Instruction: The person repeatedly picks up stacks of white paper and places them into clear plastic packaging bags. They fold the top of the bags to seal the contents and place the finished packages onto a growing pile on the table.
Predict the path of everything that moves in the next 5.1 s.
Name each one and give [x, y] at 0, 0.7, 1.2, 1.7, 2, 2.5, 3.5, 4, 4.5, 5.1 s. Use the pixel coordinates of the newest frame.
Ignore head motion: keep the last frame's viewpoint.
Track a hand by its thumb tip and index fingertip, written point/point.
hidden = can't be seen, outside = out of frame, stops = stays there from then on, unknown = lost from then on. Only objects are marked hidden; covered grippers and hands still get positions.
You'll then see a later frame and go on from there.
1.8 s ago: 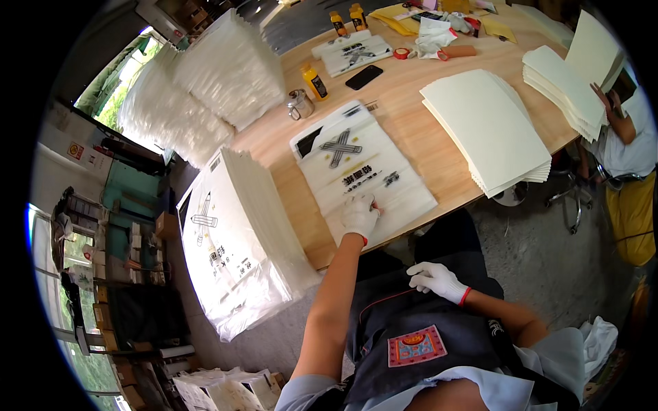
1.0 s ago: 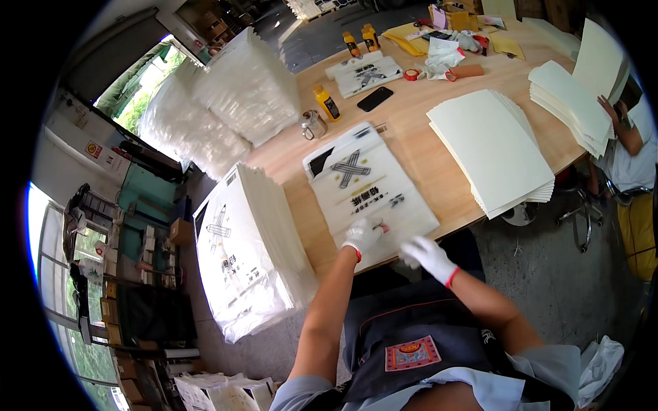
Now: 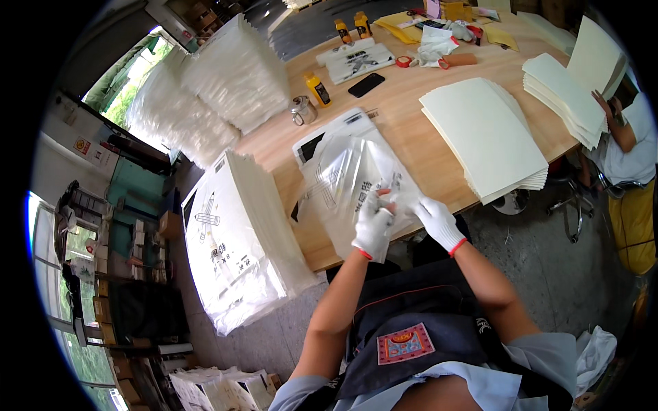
clear printed plastic bag: [352, 190] [382, 206] [365, 192] [382, 189] [362, 187] [364, 204] [362, 211] [378, 244] [380, 211] [352, 218]
stack of white paper: [482, 136] [482, 136] [481, 132] [477, 160] [449, 205] [431, 192] [376, 226] [381, 248] [379, 207] [350, 211]
left hand: [390, 204]/[387, 191] [445, 267]/[460, 248] [409, 226]/[412, 217] [437, 196]/[446, 195] [410, 225]/[408, 213] [346, 182]/[347, 163] [405, 264]/[415, 256] [367, 322]/[357, 324] [357, 287]/[350, 285] [337, 269]/[337, 269]
right hand: [414, 205]/[415, 205] [409, 226]/[408, 218] [485, 201]/[478, 191] [471, 225]/[471, 215] [498, 215]/[489, 211] [467, 238]/[474, 227] [432, 254]/[429, 233] [454, 299]/[465, 298] [455, 254]/[461, 256] [400, 256]/[391, 251]

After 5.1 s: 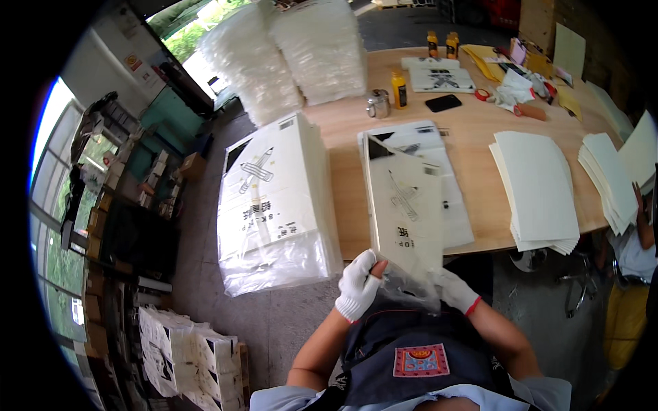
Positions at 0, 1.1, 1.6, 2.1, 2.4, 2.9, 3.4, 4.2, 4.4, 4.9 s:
clear printed plastic bag: [405, 221] [268, 195] stops
stack of white paper: [405, 214] [267, 188] stops
clear printed plastic bag: [427, 180] [427, 180] [420, 190] [435, 183] [450, 213] [434, 199] [438, 204] [417, 221] [416, 228] [408, 209]
stack of white paper: [536, 187] [536, 187] [536, 187] [536, 187] [536, 187] [536, 188] [524, 213] [499, 234] [488, 235] [459, 210]
left hand: [379, 264]/[378, 264] [424, 232]/[419, 225] [417, 212]/[416, 213] [420, 176]/[420, 168] [483, 272]/[499, 266] [448, 243]/[452, 240] [488, 239]/[488, 238] [470, 279]/[473, 241] [474, 279]/[482, 246] [395, 186]/[399, 166]
right hand: [432, 273]/[423, 265] [411, 298]/[407, 294] [430, 244]/[425, 245] [447, 227]/[448, 237] [434, 220]/[435, 205] [516, 246]/[516, 234] [512, 260]/[513, 260] [498, 259]/[507, 244] [484, 248]/[492, 248] [490, 256]/[500, 256]

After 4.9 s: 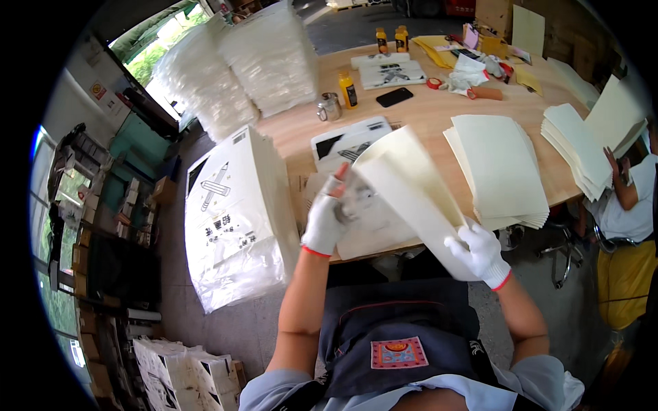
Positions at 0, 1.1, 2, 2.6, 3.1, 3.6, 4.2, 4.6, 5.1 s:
clear printed plastic bag: [358, 208] [378, 209] [388, 222] [365, 222] [227, 215] stops
stack of white paper: [416, 200] [390, 236] [388, 213] [364, 215] [226, 203] stops
clear printed plastic bag: [360, 175] [360, 175] [360, 175] [360, 175] [360, 175] [360, 175] [373, 185] [382, 179] [429, 222]
left hand: [341, 187]/[344, 167] [411, 269]/[417, 257] [347, 299]/[341, 302] [344, 275]/[339, 277] [195, 275]/[200, 272] [374, 249]/[369, 244] [370, 213]/[369, 213] [357, 172]/[355, 169] [460, 286]/[477, 281]
right hand: [451, 241]/[462, 241] [432, 251]/[436, 233] [438, 294]/[446, 296] [403, 270]/[394, 268] [270, 233]/[278, 229] [376, 267]/[373, 263] [390, 243]/[389, 242] [405, 219]/[413, 221] [407, 224]/[406, 216]

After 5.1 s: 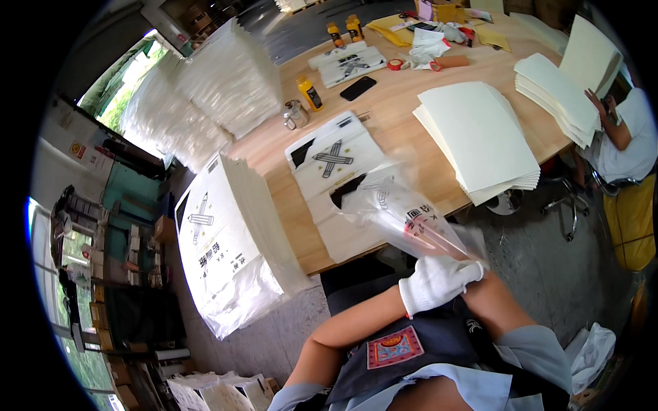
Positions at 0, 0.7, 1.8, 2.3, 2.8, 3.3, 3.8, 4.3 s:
clear printed plastic bag: [406, 214] [387, 182] [342, 181] [355, 189] [352, 200] [376, 240] [380, 223] [382, 232]
stack of white paper: [477, 137] [488, 134] [414, 211] [400, 220] [377, 221] [385, 247] [381, 210] [383, 222]
left hand: [459, 270]/[475, 263] [431, 215]/[434, 212] [324, 177]/[329, 159] [402, 273]/[412, 260] [408, 250]/[409, 247] [364, 320]/[360, 323] [361, 314]/[355, 313] [360, 282]/[356, 275]
right hand: [396, 214]/[394, 206] [486, 183]/[486, 176] [467, 244]/[472, 234] [416, 221]/[408, 220] [417, 262]/[416, 248] [456, 287]/[463, 285] [458, 289]/[465, 288] [441, 254]/[437, 255]

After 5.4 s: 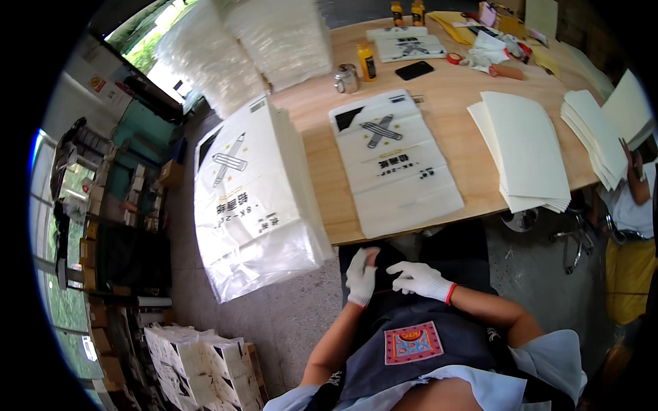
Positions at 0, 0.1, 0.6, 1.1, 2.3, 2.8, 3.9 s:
clear printed plastic bag: [396, 162] [396, 162] [411, 160] [409, 159] [443, 169] [441, 173] [395, 180]
stack of white paper: [524, 147] [524, 147] [524, 147] [524, 147] [525, 147] [511, 182] [428, 211]
left hand: [368, 254]/[369, 248] [392, 230]/[391, 224] [404, 201]/[397, 200] [402, 185]/[401, 187] [441, 203]/[445, 193] [473, 189]/[478, 189] [435, 230]/[433, 184]
right hand: [397, 282]/[391, 271] [408, 278]/[403, 268] [415, 268]/[409, 259] [413, 188]/[414, 187] [506, 196]/[506, 189] [490, 227]/[494, 219] [473, 237]/[481, 233]

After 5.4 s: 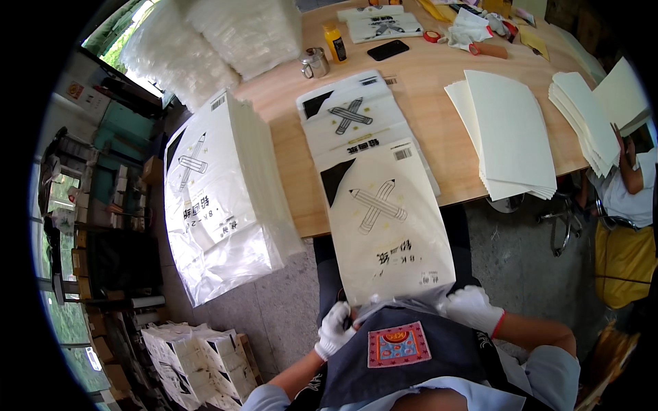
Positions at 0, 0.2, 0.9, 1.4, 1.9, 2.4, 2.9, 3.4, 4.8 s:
clear printed plastic bag: [387, 226] [384, 192] [300, 185] [209, 191] [202, 193] stops
stack of white paper: [389, 224] [384, 185] [299, 171] [208, 180] [201, 183] stops
clear printed plastic bag: [360, 139] [360, 139] [360, 139] [360, 139] [360, 139] [368, 146] [376, 145] [388, 168] [372, 207]
stack of white paper: [509, 129] [509, 129] [509, 129] [509, 129] [509, 129] [509, 129] [509, 129] [509, 129] [467, 187]
left hand: [356, 314]/[353, 316] [345, 269]/[339, 268] [295, 254]/[291, 257] [226, 271]/[232, 267] [379, 189]/[375, 188] [373, 171]/[371, 172] [406, 164]/[412, 155] [423, 210]/[429, 206] [424, 200]/[426, 176]
right hand: [442, 307]/[452, 304] [450, 256]/[456, 261] [371, 217]/[361, 213] [281, 251]/[307, 240] [372, 262]/[380, 264] [385, 176]/[385, 181] [412, 184]/[413, 185] [433, 197]/[428, 183] [473, 217]/[475, 211]

